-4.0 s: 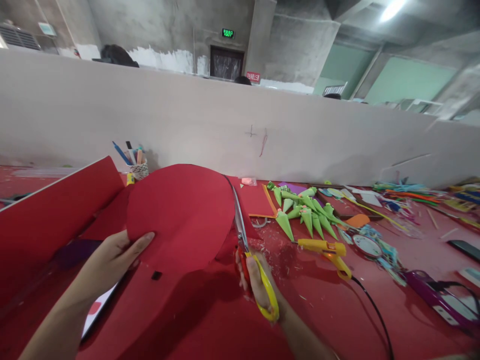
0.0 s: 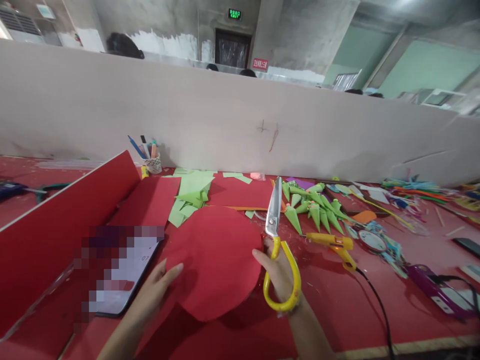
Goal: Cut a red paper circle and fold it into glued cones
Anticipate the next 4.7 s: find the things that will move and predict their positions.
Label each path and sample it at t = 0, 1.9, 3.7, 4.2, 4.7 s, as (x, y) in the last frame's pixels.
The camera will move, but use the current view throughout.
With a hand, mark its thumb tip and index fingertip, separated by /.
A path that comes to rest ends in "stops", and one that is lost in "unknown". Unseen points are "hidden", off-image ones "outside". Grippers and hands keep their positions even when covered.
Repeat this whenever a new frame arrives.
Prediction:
red paper circle: (215, 261) (224, 230) (193, 255) (191, 258) (188, 259)
scissors with yellow and red handles: (275, 243) (270, 235) (269, 257) (267, 259) hidden
left hand: (188, 261)/(191, 255) (214, 258)/(215, 250) (174, 256)/(175, 256) (172, 258)/(172, 258) (167, 259)/(165, 254)
right hand: (253, 249)/(250, 241) (250, 239)/(253, 238) (271, 266)/(272, 271) (273, 266)/(273, 271) unknown

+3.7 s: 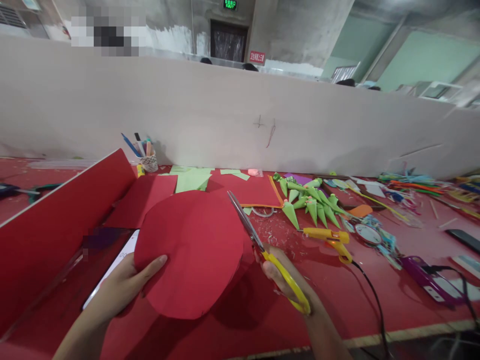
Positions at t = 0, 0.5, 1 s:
left hand: (169, 255)/(171, 255) (167, 257)/(168, 257) (163, 258)/(161, 253)

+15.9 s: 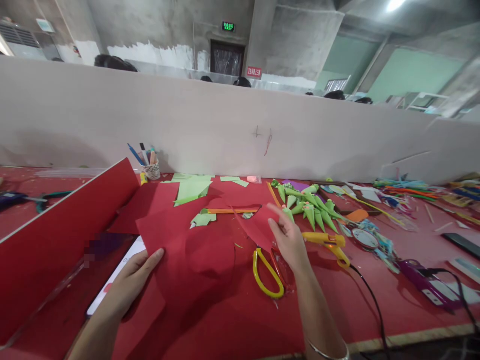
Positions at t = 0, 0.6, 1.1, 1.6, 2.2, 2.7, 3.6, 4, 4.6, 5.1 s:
red paper sheet with round cutout: (184, 228) (213, 194) (215, 204) (222, 234) (229, 227) (228, 226) (226, 243) (226, 245) stops
left hand: (165, 250)/(169, 255) (211, 215)/(204, 230) (215, 217)/(206, 236) (215, 233)/(197, 251) (218, 257)/(218, 257) (202, 261)/(195, 272) (204, 260)/(195, 274) (199, 260)/(197, 269) (214, 262)/(217, 271) (220, 259)/(228, 262)
right hand: (270, 222)/(270, 207) (248, 211)/(250, 219) (219, 235)/(212, 212) (233, 217)/(230, 209) (249, 194)/(250, 206) (263, 199)/(267, 210) (264, 239)/(260, 238) (265, 240)/(260, 236) (238, 264)/(238, 241) (222, 278)/(212, 263)

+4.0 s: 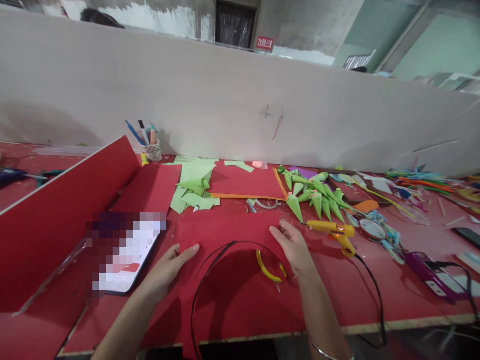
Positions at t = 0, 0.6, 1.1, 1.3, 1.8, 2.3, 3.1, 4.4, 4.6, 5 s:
red paper sheet with round cutout: (229, 230) (227, 235) (230, 233) (230, 232) (227, 245) (231, 238) (229, 255) (228, 227) (228, 227) (228, 231)
left hand: (201, 244)/(198, 252) (217, 247)/(219, 255) (223, 244)/(231, 247) (224, 241)/(227, 250) (201, 232)/(207, 244) (193, 236)/(195, 244) (214, 251)/(216, 231) (214, 231)/(204, 249) (215, 231)/(207, 247) (221, 233)/(226, 233)
right hand: (271, 227)/(265, 222) (242, 250)/(242, 226) (225, 264)/(215, 248) (234, 258)/(222, 251) (238, 253)/(241, 216) (277, 235)/(255, 229) (243, 247)/(236, 247) (255, 232)/(243, 215) (255, 232)/(244, 213) (259, 230)/(245, 218)

